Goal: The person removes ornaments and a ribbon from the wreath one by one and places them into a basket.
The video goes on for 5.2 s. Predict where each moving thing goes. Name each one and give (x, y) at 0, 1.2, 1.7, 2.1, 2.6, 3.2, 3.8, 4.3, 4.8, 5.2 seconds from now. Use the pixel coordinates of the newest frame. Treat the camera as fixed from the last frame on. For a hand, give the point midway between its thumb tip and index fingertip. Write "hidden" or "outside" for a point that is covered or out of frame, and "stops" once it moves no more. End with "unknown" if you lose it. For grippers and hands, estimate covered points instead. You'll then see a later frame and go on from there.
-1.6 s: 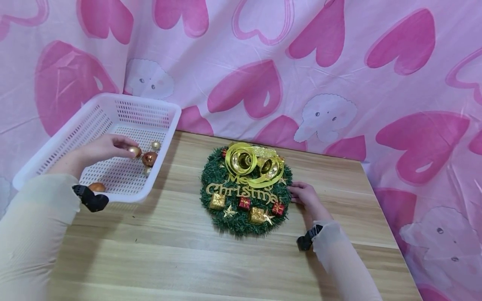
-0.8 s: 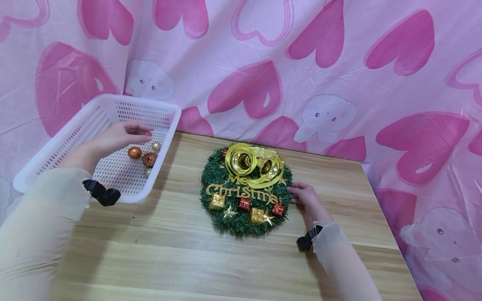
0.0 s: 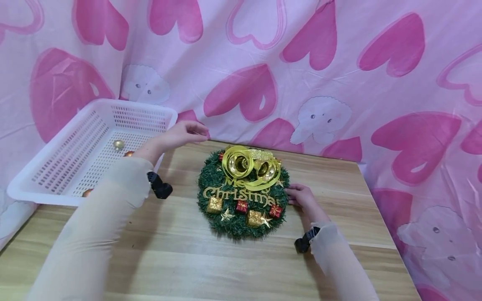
yellow satin ribbon: (249, 168) (249, 168) (249, 169) (248, 168) (246, 167) (240, 160) (236, 154) (229, 148) (224, 147) (215, 145)
left hand: (207, 134) (230, 151) (230, 154) (229, 154) (227, 151) (228, 144) (221, 135) (213, 134) (209, 132) (201, 128)

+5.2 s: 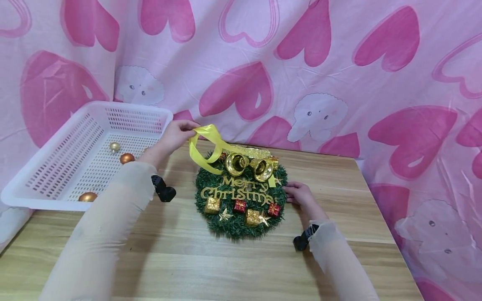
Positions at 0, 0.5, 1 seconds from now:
yellow satin ribbon: (212, 145) (201, 138) (190, 130)
left hand: (197, 129) (186, 121) (174, 113)

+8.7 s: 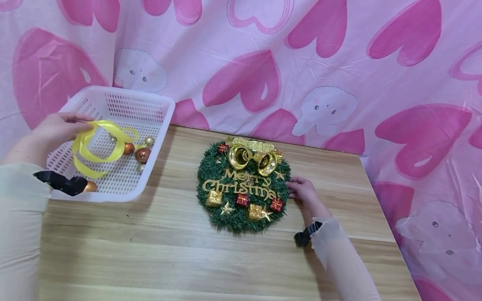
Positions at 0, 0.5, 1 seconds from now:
yellow satin ribbon: (101, 145) (111, 149) (113, 160)
left hand: (93, 121) (96, 132) (95, 137)

